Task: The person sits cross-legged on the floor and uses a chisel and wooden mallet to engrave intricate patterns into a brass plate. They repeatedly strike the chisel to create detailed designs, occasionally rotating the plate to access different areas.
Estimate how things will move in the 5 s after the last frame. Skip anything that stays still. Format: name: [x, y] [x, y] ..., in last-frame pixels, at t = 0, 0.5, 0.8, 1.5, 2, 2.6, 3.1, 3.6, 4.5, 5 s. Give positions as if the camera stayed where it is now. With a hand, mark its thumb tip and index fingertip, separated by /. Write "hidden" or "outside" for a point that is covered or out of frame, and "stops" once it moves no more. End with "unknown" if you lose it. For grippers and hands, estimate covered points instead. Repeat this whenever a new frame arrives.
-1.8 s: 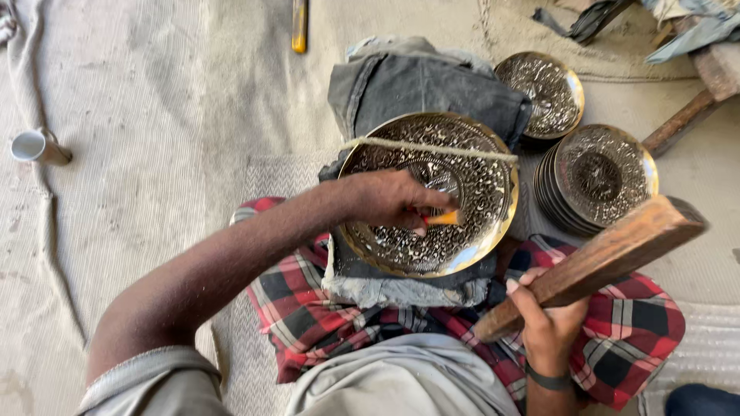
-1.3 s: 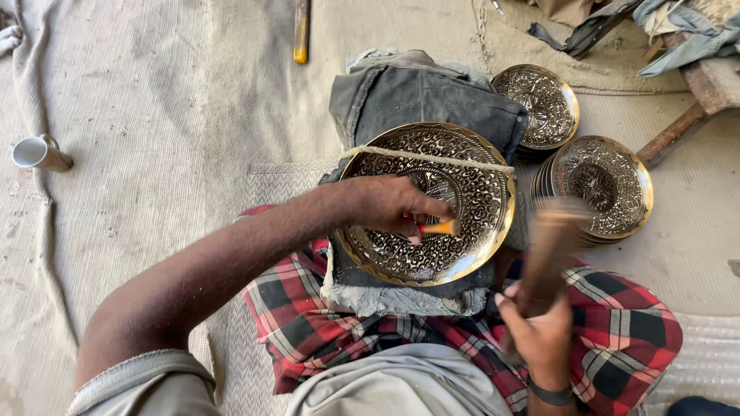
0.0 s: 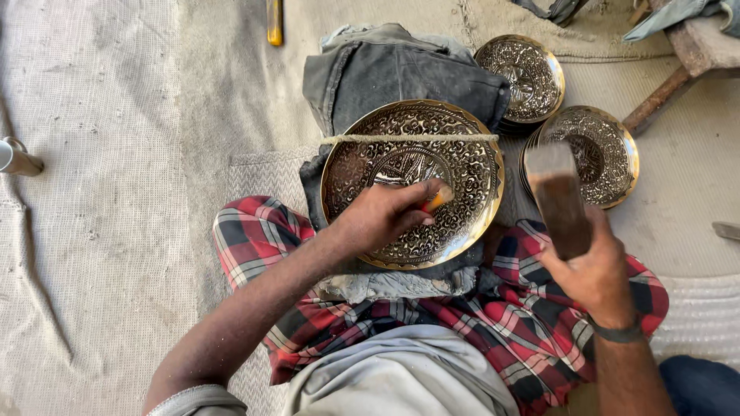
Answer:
engraved brass plate: [413, 185] [413, 185] [413, 185] [413, 185] [413, 185] [413, 185] [413, 185] [413, 185] [417, 201] [411, 198]
orange-handled chisel: [436, 201] [438, 204] [439, 211] [436, 213] [436, 212] [432, 216] [430, 220] [425, 222] [391, 179] [436, 205]
wooden mallet: [561, 206] [525, 226] [546, 228] [503, 240] [582, 250] [545, 243] [576, 263] [526, 268] [539, 197] [538, 187]
left hand: [431, 226]/[442, 189] [430, 228]/[445, 193] [430, 228]/[447, 193] [427, 234]/[446, 201] [423, 240]/[445, 207] [420, 239]/[443, 210] [416, 241]/[444, 213] [409, 234]/[444, 209] [397, 198]/[396, 166] [433, 231]/[437, 190]
right hand: [540, 247]/[562, 208] [538, 267]/[553, 236] [538, 267]/[558, 236] [524, 278]/[538, 251] [513, 284]/[531, 263] [505, 285]/[523, 269] [502, 286]/[522, 271] [492, 286]/[512, 265] [491, 222]/[524, 197] [492, 219]/[514, 189]

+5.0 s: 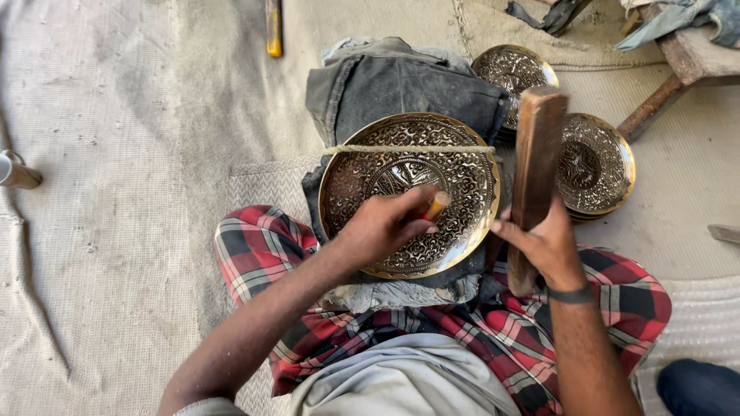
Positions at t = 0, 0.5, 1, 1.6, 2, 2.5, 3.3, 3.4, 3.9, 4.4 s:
orange-handled chisel: [435, 207] [431, 211] [437, 217] [439, 218] [438, 215] [437, 218] [431, 223] [432, 224] [430, 229] [424, 230]
wooden mallet: [534, 188] [529, 233] [539, 230] [570, 244] [546, 232] [587, 251] [527, 259] [566, 261] [537, 269] [484, 260]
left hand: [432, 233]/[435, 192] [432, 231]/[439, 197] [435, 236]/[444, 201] [433, 235]/[445, 200] [428, 239]/[445, 209] [427, 241]/[445, 208] [421, 242]/[444, 211] [421, 249]/[442, 219] [419, 247]/[440, 216] [415, 248]/[442, 220]
right hand: [490, 221]/[511, 191] [540, 263]/[542, 217] [541, 268]/[567, 226] [525, 273]/[539, 260] [524, 277]/[537, 254] [524, 279]/[547, 259] [495, 290]/[513, 271] [505, 290]/[523, 276] [495, 292]/[512, 276] [495, 298]/[515, 264]

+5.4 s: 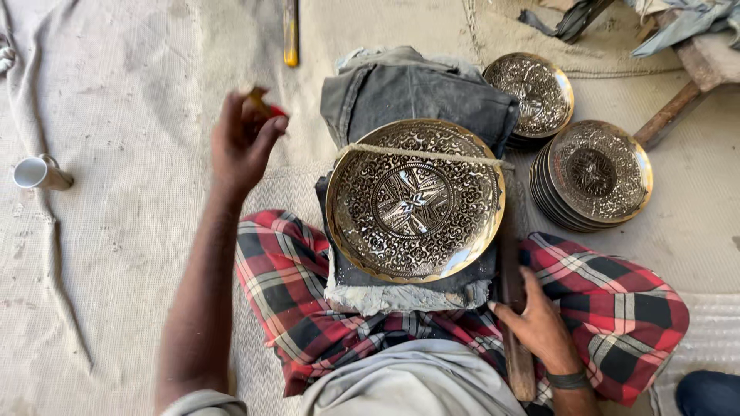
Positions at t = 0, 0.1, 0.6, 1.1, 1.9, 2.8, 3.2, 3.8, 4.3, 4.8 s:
engraved brass plate: [415, 201] [415, 201] [415, 201] [414, 199] [619, 137] [530, 84] stops
engraved brass plate: [598, 171] [598, 171] [598, 171] [598, 171] [598, 171] [598, 171] [600, 152] [628, 146] [521, 168] [419, 194]
orange-handled chisel: [264, 107] [255, 148] [295, 168] [301, 172] [307, 176] [313, 173] [308, 176] [308, 180] [306, 175] [305, 174]
wooden mallet: [513, 306] [480, 332] stops
beige rope: [423, 154] [423, 154] [402, 136] [413, 133] stops
left hand: [280, 123]/[261, 95] [272, 150]/[260, 129] [301, 183]/[292, 169] [304, 188]/[296, 171] [303, 192]/[302, 175] [311, 189]/[307, 174] [300, 196]/[303, 177] [303, 196]/[301, 180] [304, 191]/[300, 173] [304, 189]/[298, 174]
right hand: [491, 300]/[521, 261] [496, 289]/[508, 256] [435, 125]/[432, 125] [461, 157]/[473, 145] [689, 148]/[701, 149] [575, 129]/[575, 131] [617, 184]/[627, 187] [668, 156]/[671, 147] [595, 159]/[606, 140] [489, 169]/[477, 156]

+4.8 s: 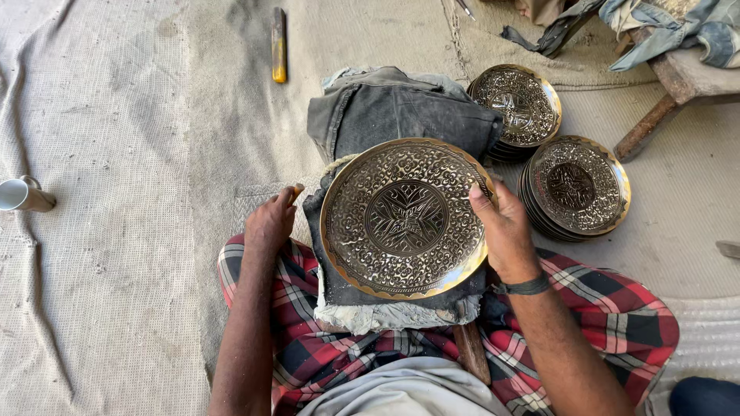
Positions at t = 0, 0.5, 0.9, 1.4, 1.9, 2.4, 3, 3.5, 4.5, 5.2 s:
orange-handled chisel: [296, 192] [327, 168] [316, 145] [309, 170] [284, 217] [287, 213] [292, 217] [319, 218] [315, 217] [312, 222]
beige rope: [340, 163] [349, 161] [392, 135] [398, 162] [402, 155] stops
pale blue wiping rag: hidden hidden hidden hidden hidden [664, 398] [434, 206] [396, 237] [563, 210] [476, 260]
left hand: [294, 207]/[288, 192] [334, 182]/[325, 158] [336, 156]/[322, 147] [333, 172]/[329, 160] [281, 225]/[273, 221] [286, 223]/[279, 216] [305, 225]/[303, 215] [334, 216]/[328, 215] [330, 213]/[327, 206] [327, 221]/[322, 213]
right hand: [476, 190]/[465, 177] [476, 189]/[474, 174] [437, 141]/[436, 141] [522, 185]/[528, 170] [682, 370]/[695, 372] [696, 365]/[719, 372] [453, 220]/[457, 190] [388, 272]/[381, 260] [564, 214]/[569, 195] [477, 293]/[463, 266]

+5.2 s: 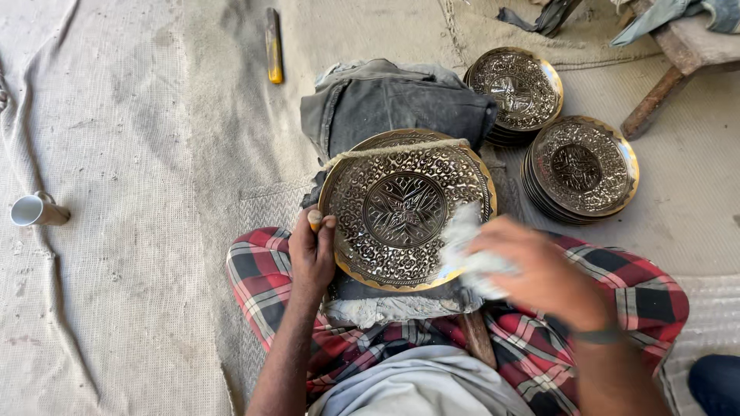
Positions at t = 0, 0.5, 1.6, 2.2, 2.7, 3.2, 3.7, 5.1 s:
orange-handled chisel: [314, 221] [303, 222] [411, 149] [415, 143] [416, 144] [426, 152] [423, 142] [422, 140]
wooden mallet: [478, 336] [478, 336] [614, 143] [528, 70] [574, 66] [522, 125] [520, 114] [526, 93]
pale blue wiping rag: [472, 252] [533, 187] stops
left hand: [329, 218]/[324, 211] [323, 235]/[309, 217] [427, 164]/[406, 132] [429, 163]/[407, 122] [431, 162]/[411, 121] [432, 163]/[414, 123] stops
right hand: [486, 281]/[469, 254] [501, 232]/[502, 217] [579, 214]/[611, 180] [558, 137]/[578, 61] [564, 155]/[578, 91] [605, 171]/[573, 105] [577, 171]/[564, 105] [582, 143]/[570, 82]

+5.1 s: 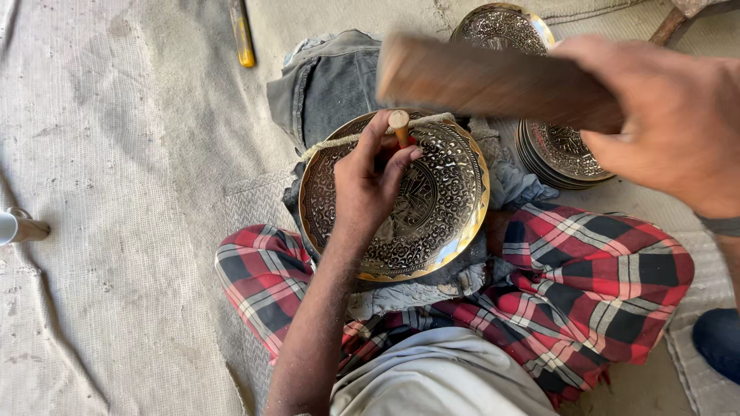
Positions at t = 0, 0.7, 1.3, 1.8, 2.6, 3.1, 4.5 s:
wooden mallet: [509, 86] [559, 55] [506, 95] [582, 72] [500, 107] [516, 87] [511, 97]
right hand: [578, 128]/[562, 59] [576, 119]/[577, 57] [590, 132]/[567, 67] [549, 140]/[574, 76] [591, 135]/[563, 78] [552, 143]/[564, 70] [576, 120]/[577, 76]

